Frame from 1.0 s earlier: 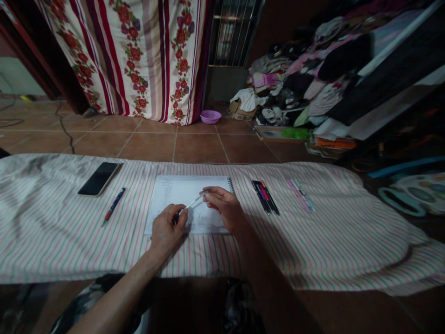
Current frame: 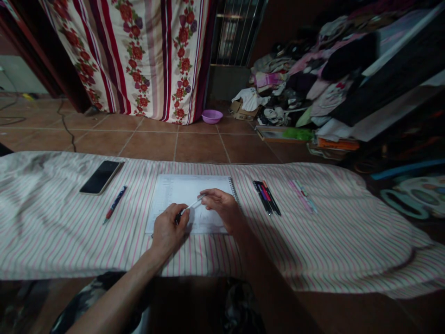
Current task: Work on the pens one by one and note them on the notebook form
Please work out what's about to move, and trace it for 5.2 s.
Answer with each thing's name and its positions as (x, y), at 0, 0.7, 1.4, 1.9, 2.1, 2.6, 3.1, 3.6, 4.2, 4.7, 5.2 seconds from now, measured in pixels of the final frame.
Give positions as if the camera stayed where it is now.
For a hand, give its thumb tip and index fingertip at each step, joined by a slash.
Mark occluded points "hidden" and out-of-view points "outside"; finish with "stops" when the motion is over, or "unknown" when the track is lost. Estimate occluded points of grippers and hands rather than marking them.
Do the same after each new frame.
right hand: (202, 198)/(201, 194) (201, 202)/(199, 197) (198, 205)/(195, 201) (196, 208)/(192, 204) (195, 208)/(192, 205) (195, 209)/(193, 203) (195, 209)/(193, 205) (195, 209)/(194, 205) (194, 210)/(194, 209) (193, 206)/(203, 219) (199, 205)/(194, 200)

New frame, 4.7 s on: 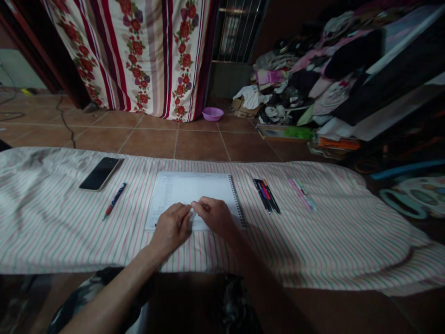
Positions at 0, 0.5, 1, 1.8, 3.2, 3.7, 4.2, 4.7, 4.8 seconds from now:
black and clear pen: (191, 211) (188, 205) (189, 207) (190, 210) (189, 210) (187, 217) (186, 320) hidden hidden
left hand: (190, 214)/(195, 211) (185, 209)/(189, 207) (187, 210)/(190, 209) (188, 211)/(192, 211) (187, 213)/(191, 211) (185, 219)/(192, 215) (181, 324)/(195, 288) unknown
right hand: (193, 203)/(202, 216) (199, 202)/(194, 197) (196, 206)/(191, 204) (194, 202)/(199, 214) (194, 202)/(199, 214) (192, 213)/(188, 207) (188, 331)/(198, 313) unknown

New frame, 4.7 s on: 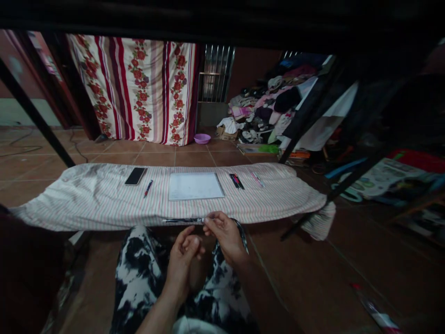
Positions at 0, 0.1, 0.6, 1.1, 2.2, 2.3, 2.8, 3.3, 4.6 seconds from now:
black and clear pen: (185, 220) (180, 226) (184, 229) (178, 232) stops
left hand: (196, 236)/(193, 229) (190, 234)/(187, 227) (186, 229)/(186, 227) (186, 231)/(183, 231) stops
right hand: (205, 218)/(207, 219) (202, 222)/(204, 223) (201, 231)/(200, 227) (198, 234)/(195, 231) (201, 231)/(197, 231) (201, 232)/(198, 228) (202, 233)/(199, 232) stops

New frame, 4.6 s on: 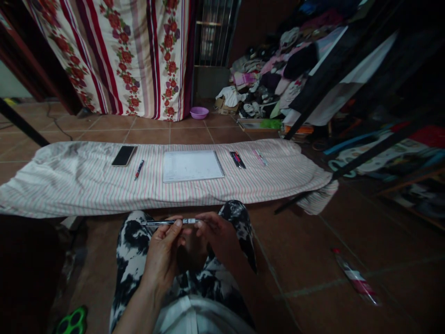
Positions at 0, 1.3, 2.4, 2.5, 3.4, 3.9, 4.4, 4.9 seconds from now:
right hand: (199, 222)/(196, 221) (202, 222)/(200, 227) (201, 222)/(200, 229) (201, 223)/(200, 229) (199, 226)/(196, 225) (198, 225)/(195, 224) (199, 223)/(200, 233) (200, 221)/(201, 234)

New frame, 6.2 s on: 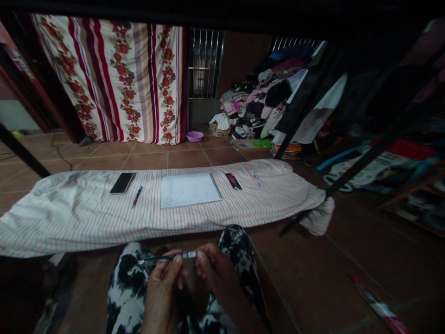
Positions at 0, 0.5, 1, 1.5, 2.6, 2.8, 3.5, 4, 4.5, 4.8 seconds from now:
black and clear pen: (170, 258) (172, 259) (170, 260) (171, 259) (174, 261) (174, 260) (171, 259) (173, 255) (176, 253) (181, 252)
right hand: (199, 250)/(197, 261) (200, 251)/(199, 262) (199, 252)/(198, 263) (200, 252)/(198, 261) (201, 254)/(201, 265) (201, 253)/(200, 264) (198, 252)/(196, 260) (201, 248)/(199, 259) (203, 246)/(200, 255) (204, 248)/(199, 248)

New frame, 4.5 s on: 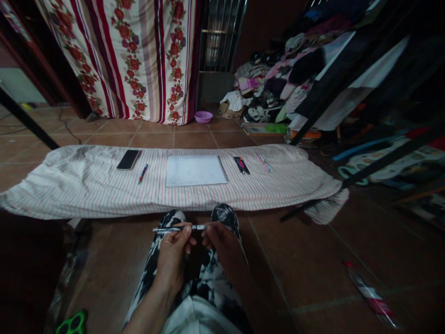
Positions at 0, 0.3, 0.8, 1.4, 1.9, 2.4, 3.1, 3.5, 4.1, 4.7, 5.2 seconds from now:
black and clear pen: (180, 228) (185, 228) (185, 226) (188, 220) (195, 214) (199, 214) (198, 219) (199, 221) (219, 190) (217, 170) (195, 170)
left hand: (192, 226)/(191, 226) (194, 225)/(193, 228) (195, 222)/(194, 236) (199, 217)/(195, 230) (202, 211)/(202, 217) (207, 212)/(205, 218) (206, 218)/(202, 222) (206, 219)/(201, 228) (207, 200)/(206, 205) (204, 189)/(203, 188) (193, 172)/(196, 169)
right hand: (208, 224)/(204, 232) (208, 226)/(203, 226) (206, 229)/(201, 230) (206, 228)/(202, 229) (209, 224)/(204, 221) (212, 223)/(207, 223) (212, 222)/(210, 233) (216, 223)/(211, 236) (232, 197)/(230, 205) (228, 178)/(228, 179) (205, 174)/(203, 171)

